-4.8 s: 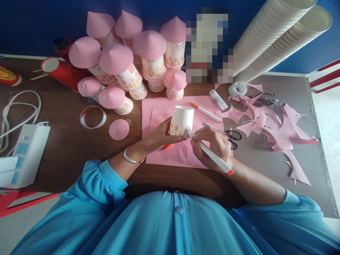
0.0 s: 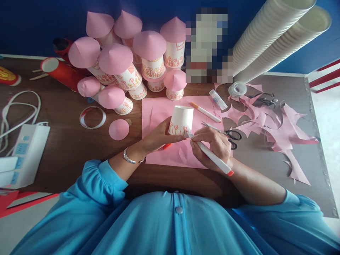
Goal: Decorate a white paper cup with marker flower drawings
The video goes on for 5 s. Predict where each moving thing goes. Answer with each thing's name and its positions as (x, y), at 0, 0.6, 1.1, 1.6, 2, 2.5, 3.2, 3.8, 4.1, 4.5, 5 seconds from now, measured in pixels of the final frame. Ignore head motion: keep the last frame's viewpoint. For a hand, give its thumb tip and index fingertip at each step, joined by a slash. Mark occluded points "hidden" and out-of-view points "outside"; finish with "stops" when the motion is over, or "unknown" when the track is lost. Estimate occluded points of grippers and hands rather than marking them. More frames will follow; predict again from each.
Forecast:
left hand: (187, 138)/(185, 125) (187, 138)/(186, 125) (187, 139)/(185, 124) (187, 140)/(185, 125) (187, 140)/(185, 125) (187, 141)/(185, 126) (186, 139)/(185, 124) (186, 138)/(185, 122) (186, 145)/(186, 122) (187, 137)/(182, 118) (184, 136)/(185, 122)
right hand: (192, 138)/(193, 142) (192, 139)/(192, 142) (191, 140)/(190, 143) (192, 138)/(192, 141) (192, 138)/(192, 141) (193, 136)/(193, 139) (192, 138)/(193, 141) (192, 140)/(193, 141) (189, 146)/(188, 146) (193, 144)/(193, 141) (195, 140)/(198, 137)

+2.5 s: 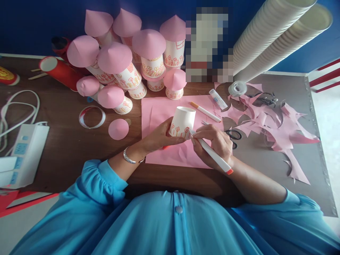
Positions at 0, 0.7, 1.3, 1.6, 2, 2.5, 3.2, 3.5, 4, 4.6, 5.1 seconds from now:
left hand: (187, 140)/(185, 126) (186, 139)/(185, 124) (186, 138)/(185, 121) (186, 144)/(186, 121) (187, 137)/(182, 118) (184, 135)/(185, 122) (186, 136)/(187, 124) stops
right hand: (193, 136)/(193, 139) (192, 138)/(193, 141) (192, 140)/(193, 140) (189, 146)/(188, 146) (193, 143)/(193, 141) (195, 140)/(198, 136) (193, 137)/(194, 140) (192, 137)/(193, 140) (193, 135)/(195, 138) (193, 137)/(194, 139) (194, 134)/(195, 139)

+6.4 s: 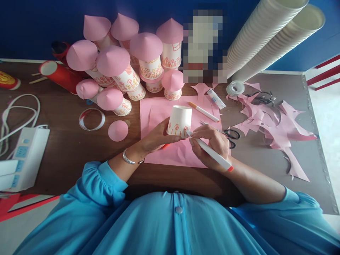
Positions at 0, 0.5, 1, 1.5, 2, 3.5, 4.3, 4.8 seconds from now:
white marker with red end: (210, 151) (209, 152) (212, 153) (211, 138) (207, 137) (204, 139) (208, 143) (211, 148)
left hand: (184, 139)/(184, 126) (185, 138)/(184, 126) (184, 136)/(186, 124) (180, 134)/(182, 118) (181, 137)/(184, 121) (183, 139)/(185, 126) stops
right hand: (191, 137)/(191, 140) (191, 137)/(191, 141) (192, 139)/(191, 140) (193, 134)/(196, 126) (186, 135)/(193, 125) (184, 138)/(190, 128) (191, 146)/(191, 126) (201, 154)/(190, 130)

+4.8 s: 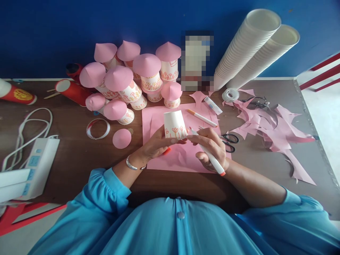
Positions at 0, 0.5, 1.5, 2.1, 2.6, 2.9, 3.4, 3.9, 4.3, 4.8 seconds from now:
left hand: (179, 140)/(184, 130) (171, 135)/(179, 123) (180, 138)/(182, 127) (181, 138)/(183, 130) (179, 138)/(182, 129) (180, 138)/(183, 128) (180, 138)/(181, 125) (177, 136)/(181, 125) (181, 142)/(184, 131) (181, 140)/(180, 126)
right hand: (199, 158)/(188, 136) (192, 152)/(191, 137) (190, 148)/(191, 147) (191, 146)/(190, 147) (191, 145)/(191, 146) (192, 145)/(190, 140) (194, 149)/(192, 134) (192, 146)/(192, 139) (190, 150)/(190, 142) (193, 149)/(191, 140)

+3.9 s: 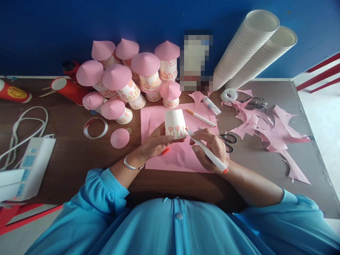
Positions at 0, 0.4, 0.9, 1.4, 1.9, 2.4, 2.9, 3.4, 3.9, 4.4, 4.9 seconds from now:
white marker with red end: (207, 151) (205, 153) (208, 153) (204, 133) (205, 132) (214, 141) (205, 148) (194, 150) (192, 148) (193, 148) (207, 134)
small red marker cap: (165, 151) (165, 151) (165, 151) (165, 151) (165, 151) (166, 151) (172, 148) (171, 151) (172, 150) (172, 150) (170, 147)
left hand: (176, 136)/(180, 125) (179, 142)/(183, 131) (180, 140)/(179, 125) (180, 139)/(173, 120) (168, 139)/(163, 119) (165, 149)/(165, 151) (171, 148)/(173, 147) (171, 150)/(172, 150) (173, 151)/(172, 151) (173, 150)/(172, 150) (170, 147)/(169, 148)
right hand: (191, 146)/(190, 139) (189, 150)/(188, 142) (192, 149)/(190, 140) (194, 131)/(193, 121) (198, 127)/(196, 120) (201, 138)/(195, 130) (189, 143)/(192, 150) (178, 154)/(181, 150) (182, 146)/(189, 151) (181, 149)/(185, 150) (203, 127)/(200, 136)

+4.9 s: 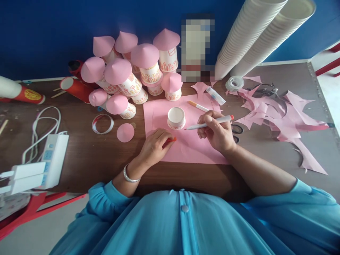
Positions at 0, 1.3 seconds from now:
white marker with red end: (210, 123) (198, 133)
right hand: (205, 116)/(202, 126) (189, 132)/(192, 137)

